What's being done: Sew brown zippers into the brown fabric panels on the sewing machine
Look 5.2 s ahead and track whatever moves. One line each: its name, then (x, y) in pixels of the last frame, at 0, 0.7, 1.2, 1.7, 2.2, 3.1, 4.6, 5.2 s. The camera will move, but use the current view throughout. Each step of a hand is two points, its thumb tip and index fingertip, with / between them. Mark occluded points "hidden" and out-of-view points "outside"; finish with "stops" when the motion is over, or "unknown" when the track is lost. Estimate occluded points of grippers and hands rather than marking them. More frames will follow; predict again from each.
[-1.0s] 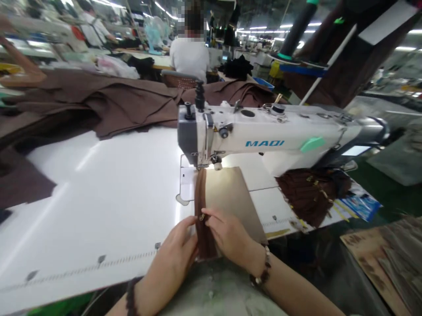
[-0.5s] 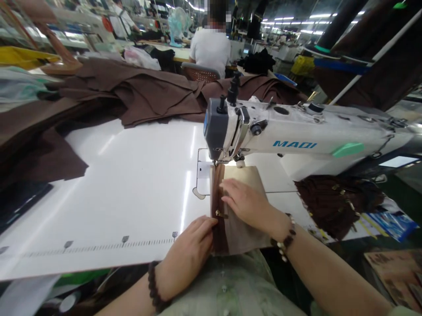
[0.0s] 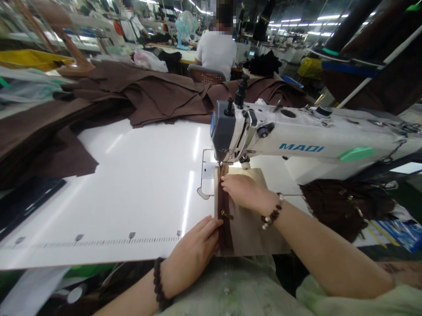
tan lining fabric piece: (248, 222) (255, 219) (258, 213) (259, 208) (255, 222) (254, 225) stops
brown zipper: (224, 209) (228, 226) (227, 226) (228, 226) (229, 213) (229, 214) (226, 205) (226, 205)
brown fabric panel with slot: hidden hidden hidden hidden hidden hidden (41, 109) (155, 180)
left hand: (218, 239)/(222, 237) (226, 256)/(229, 264) (225, 254)/(227, 260) (219, 195)/(223, 188) (222, 190)/(222, 181) (233, 254)/(240, 251) (30, 116)/(38, 118) (185, 179)/(201, 206)
right hand: (224, 187)/(221, 190) (229, 203)/(220, 191) (228, 205)/(220, 191) (228, 204)/(220, 189) (229, 193)/(221, 179) stops

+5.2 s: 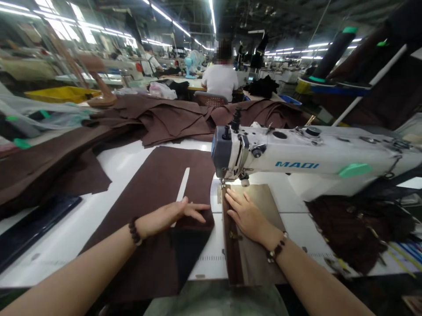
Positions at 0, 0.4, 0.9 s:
brown fabric panel with slot: (162, 197) (165, 208) (165, 217)
left hand: (188, 196)/(203, 223) (200, 267)/(211, 227) (195, 285)/(216, 244)

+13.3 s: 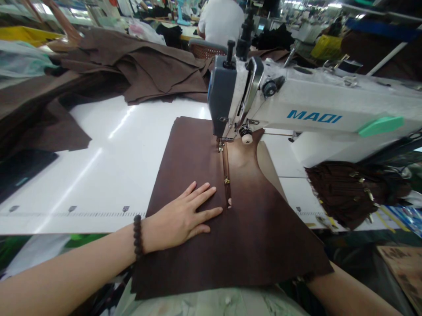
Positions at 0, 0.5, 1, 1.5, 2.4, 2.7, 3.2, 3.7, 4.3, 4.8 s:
tan lining fabric piece: (268, 167) (268, 167) (269, 168) (269, 173) (266, 165) (265, 158) (262, 154) stops
brown zipper: (226, 174) (226, 174) (227, 173) (226, 171) (226, 162) (225, 157) (222, 153) stops
brown fabric panel with slot: (221, 219) (223, 220) (229, 219) (224, 218) (225, 191) (224, 187) (221, 179) (222, 171) stops
left hand: (209, 227)/(222, 210) (220, 230)/(230, 209) (222, 233)/(229, 210) (223, 235)/(231, 211) (224, 216)/(229, 196) (222, 203)/(227, 186) (219, 186)/(225, 175) (219, 175)/(225, 166) (221, 180)/(223, 167) (220, 184)/(225, 167)

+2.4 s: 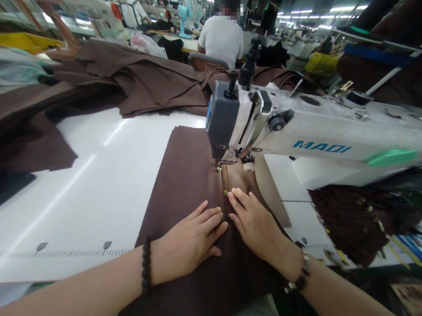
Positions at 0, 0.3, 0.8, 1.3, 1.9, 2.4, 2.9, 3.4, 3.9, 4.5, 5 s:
tan lining fabric piece: (269, 191) (267, 183) (265, 178) (265, 176) stops
brown zipper: (226, 184) (225, 179) (221, 174) (223, 172) (222, 172) (222, 173) (221, 173) (222, 173) (222, 170) hidden hidden
brown fabric panel with slot: (224, 219) (223, 214) (220, 204) (221, 195) (221, 193) (222, 194) (222, 195) (222, 195) (221, 186) stops
left hand: (223, 252)/(228, 226) (221, 234)/(227, 213) (217, 214)/(224, 200) (217, 200)/(224, 189) (219, 206)/(223, 190) (219, 210)/(225, 190) (222, 213)/(226, 190) (220, 210)/(225, 190) (220, 196)/(224, 179) (220, 189)/(216, 181) (219, 189)/(224, 175)
right hand: (234, 212)/(227, 195) (231, 199)/(226, 184) (230, 186)/(225, 173) (229, 178)/(224, 169) (230, 180)/(222, 172) (232, 180)/(220, 173) (232, 179)/(222, 170) (229, 180)/(223, 170) (229, 172)/(226, 176) stops

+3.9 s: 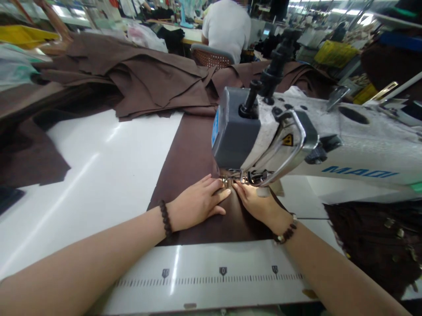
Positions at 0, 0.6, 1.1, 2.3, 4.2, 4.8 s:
tan lining fabric piece: (277, 189) (277, 187) (277, 188) (278, 245) (247, 245) (254, 272)
brown zipper: (229, 182) hidden hidden (243, 184) hidden (246, 178)
brown fabric panel with slot: (228, 200) (229, 196) (228, 198) (266, 202) (288, 200) (282, 198)
left hand: (227, 213)/(231, 193) (226, 205)/(222, 193) (226, 206)/(230, 188) (225, 244)/(228, 210) (219, 182)/(228, 188) (220, 198)/(228, 199)

